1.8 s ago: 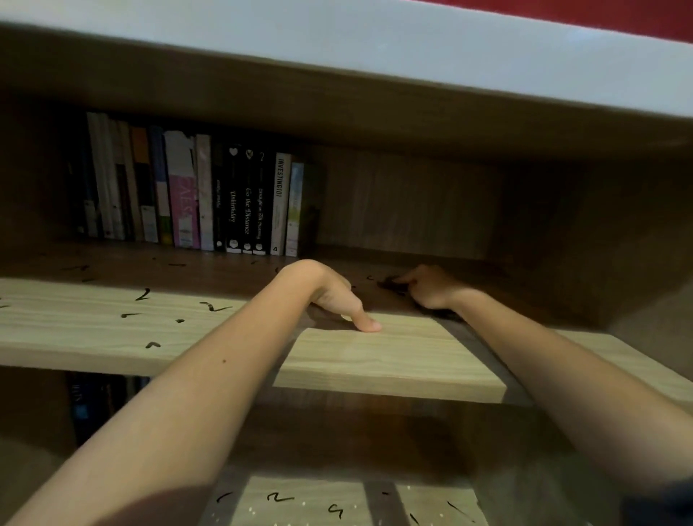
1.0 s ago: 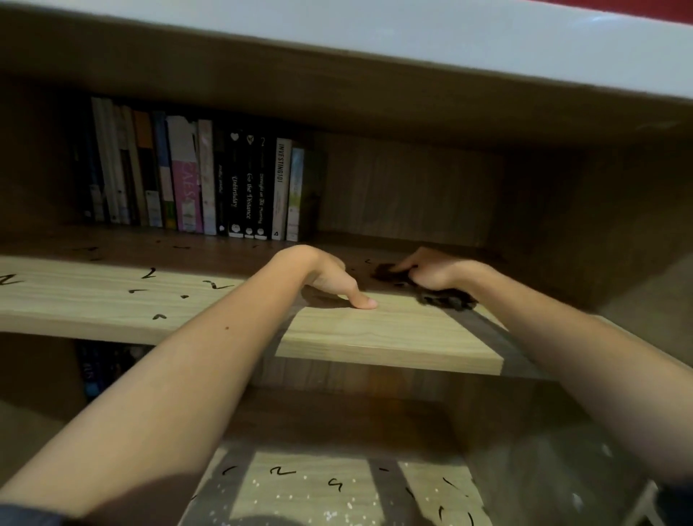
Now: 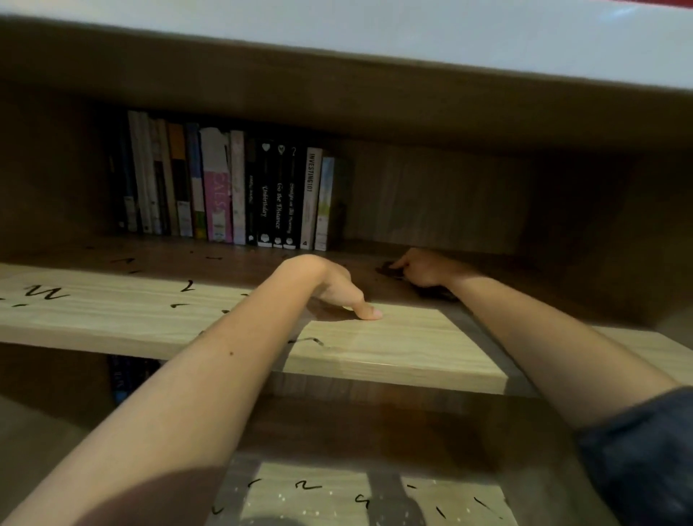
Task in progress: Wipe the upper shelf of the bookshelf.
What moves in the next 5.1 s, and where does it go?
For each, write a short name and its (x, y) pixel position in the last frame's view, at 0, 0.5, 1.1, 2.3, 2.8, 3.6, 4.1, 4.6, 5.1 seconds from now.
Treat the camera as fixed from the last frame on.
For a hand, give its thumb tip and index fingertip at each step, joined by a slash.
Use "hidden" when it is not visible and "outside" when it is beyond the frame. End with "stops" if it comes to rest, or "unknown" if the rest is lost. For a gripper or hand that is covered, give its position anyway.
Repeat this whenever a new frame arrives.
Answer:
olive-brown cleaning cloth: (420, 286) (410, 300) (405, 281) (388, 314) (351, 351) (360, 364) (324, 338) (337, 336) (345, 366)
left hand: (378, 313)/(343, 291) (381, 312)/(345, 296) (382, 311)/(346, 293) (300, 266)/(306, 259) (270, 272)/(286, 270) (239, 279)/(246, 272) (235, 283)/(241, 269) (233, 285)/(241, 272) (249, 289)/(274, 283)
right hand: (403, 267)/(384, 271) (386, 278)/(360, 280) (388, 265)/(374, 268) (373, 289)/(337, 295) (336, 318)/(292, 330) (343, 323)/(295, 332) (313, 303)/(269, 311) (330, 304)/(292, 319) (316, 333)/(286, 325)

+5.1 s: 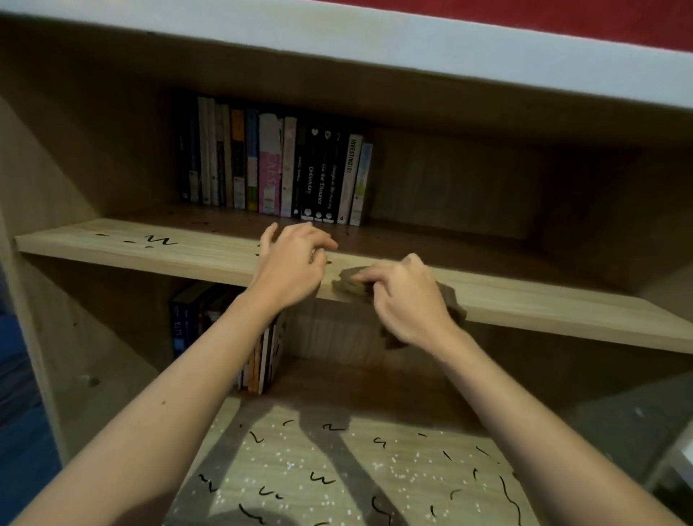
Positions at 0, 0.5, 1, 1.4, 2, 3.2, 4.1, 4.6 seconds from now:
olive-brown cleaning cloth: (395, 299) (413, 322) (386, 281) (379, 274) (333, 263) (346, 281) (338, 279) (331, 265)
left hand: (320, 243)/(336, 240) (318, 249)/(331, 244) (262, 226)/(274, 223) (257, 236)/(287, 244) (262, 247)/(289, 249) stops
right hand: (375, 273)/(350, 269) (389, 279)/(368, 275) (373, 253)/(351, 257) (371, 252)/(343, 253) (326, 251)/(302, 243) (339, 255)/(307, 257) (329, 250)/(296, 248) (332, 247)/(299, 246)

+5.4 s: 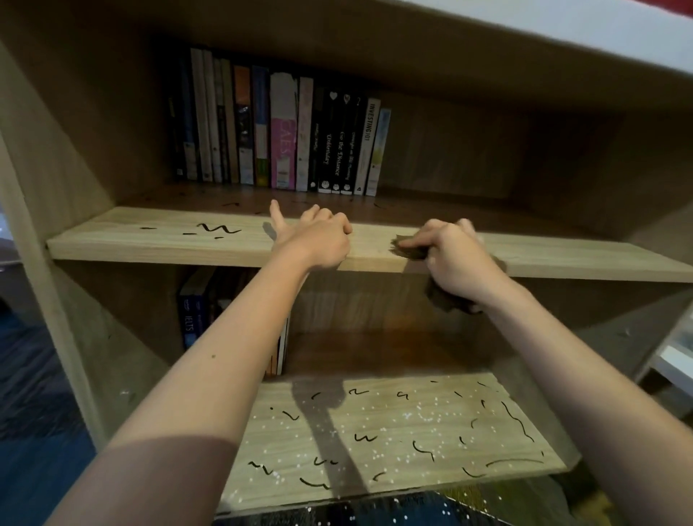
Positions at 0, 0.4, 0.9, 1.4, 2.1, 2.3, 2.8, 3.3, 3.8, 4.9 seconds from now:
olive-brown cleaning cloth: (440, 274) (489, 270) (468, 257) (438, 266) (405, 283) (398, 241) (358, 249) (397, 251) (363, 239) (373, 262)
left hand: (333, 231)/(350, 226) (336, 226)/(351, 227) (337, 225)/(351, 225) (333, 218)/(340, 206) (322, 223)/(331, 194) (301, 209)/(319, 171) (277, 202)/(274, 195) (282, 210)/(279, 214) (288, 208)/(279, 216) (283, 208)/(287, 214)
right hand: (429, 243)/(396, 235) (485, 244)/(453, 240) (457, 229)/(432, 240) (423, 235)/(399, 252) (385, 241)/(359, 260) (387, 191)/(360, 193) (353, 223)/(323, 234) (380, 219)/(356, 239) (354, 213)/(322, 224) (355, 228)/(324, 248)

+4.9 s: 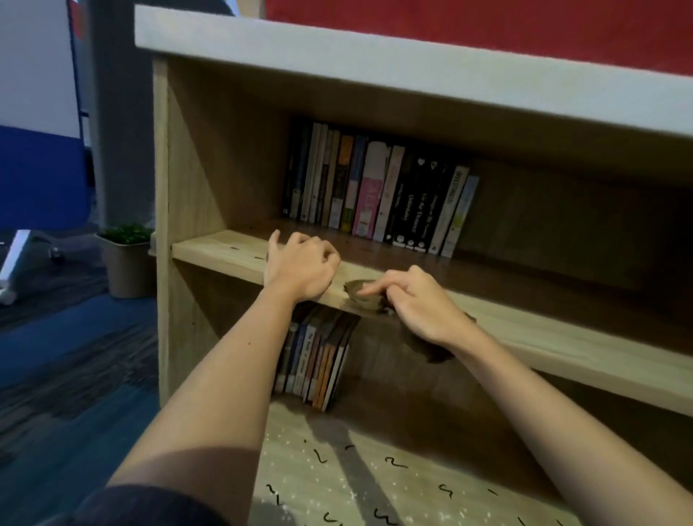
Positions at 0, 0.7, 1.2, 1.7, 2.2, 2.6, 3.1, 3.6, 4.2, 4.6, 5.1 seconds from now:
olive-brown cleaning cloth: (401, 316) (386, 285) (419, 278) (427, 318) (389, 318) (461, 314) (480, 281) (464, 275) (449, 317) (408, 313) (467, 308)
left hand: (335, 250)/(342, 256) (335, 247)/(339, 247) (332, 247)/(335, 249) (335, 250)/(336, 252) (339, 257)/(341, 260) (421, 266)/(417, 268) (418, 268)/(413, 270) (414, 268)/(409, 274) (378, 231)/(393, 232) (372, 254)/(383, 256) (403, 254)/(396, 254)
right hand: (389, 279)/(357, 291) (368, 259)/(360, 262) (395, 246)/(385, 241) (429, 298)/(414, 287) (383, 305)/(373, 296) (462, 294)/(443, 279) (471, 272)/(471, 268) (459, 263)/(438, 256) (450, 292)/(421, 284) (392, 281)/(380, 286) (452, 276)/(445, 279)

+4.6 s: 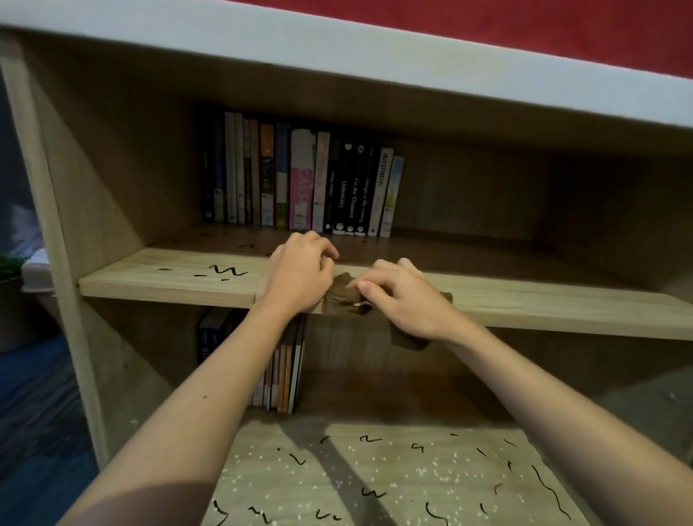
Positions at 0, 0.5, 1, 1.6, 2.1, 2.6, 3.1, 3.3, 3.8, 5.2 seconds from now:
olive-brown cleaning cloth: (377, 304) (421, 285) (394, 253) (378, 250) (376, 303) (346, 287) (310, 305) (312, 289) (255, 282) (282, 293)
left hand: (327, 250)/(337, 250) (355, 245)/(345, 245) (374, 272)/(348, 263) (376, 268)/(348, 264) (290, 238)/(302, 233) (296, 247)/(305, 240) (241, 233)/(259, 229) (203, 232)/(221, 229) (175, 231)/(196, 223) (172, 279)/(182, 252)
right hand: (357, 275)/(343, 282) (404, 258)/(395, 261) (382, 237)/(380, 240) (366, 240)/(351, 238) (362, 281)/(336, 284) (332, 267)/(314, 266) (298, 276)/(281, 276) (292, 259)/(282, 258) (242, 257)/(229, 253) (260, 257)/(243, 254)

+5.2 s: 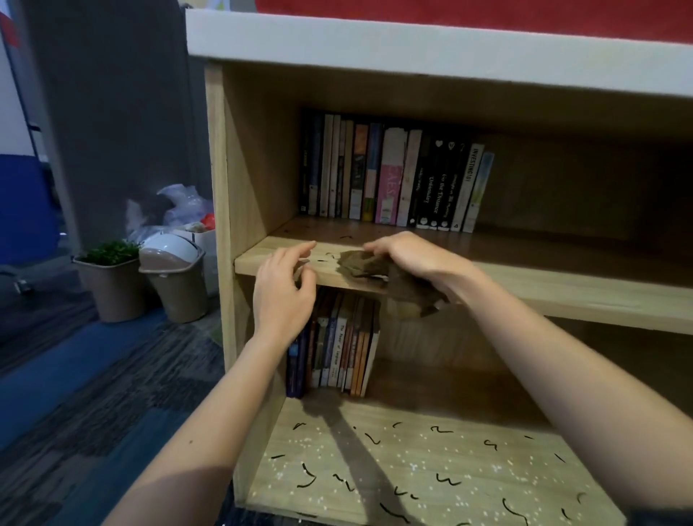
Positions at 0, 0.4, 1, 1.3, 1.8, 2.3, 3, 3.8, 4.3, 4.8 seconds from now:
olive-brown cleaning cloth: (394, 280) (408, 288) (345, 292) (346, 376) (330, 312) (290, 272) (286, 273) (255, 271) (293, 267) (329, 270)
left hand: (308, 262)/(314, 240) (397, 257)/(384, 252) (373, 265)/(376, 250) (380, 339)/(405, 345) (340, 286)/(363, 275) (304, 252)/(331, 250) (303, 250)/(328, 253) (276, 249)/(276, 245) (318, 248)/(320, 247) (370, 249)/(363, 256)
right hand: (378, 246)/(359, 243) (427, 251)/(409, 258) (421, 261)/(407, 262) (421, 262)/(407, 262) (383, 249)/(366, 249) (377, 250)/(365, 253) (381, 254)/(365, 256) (376, 254)/(363, 255) (377, 253)/(364, 253) (457, 220)/(439, 210)

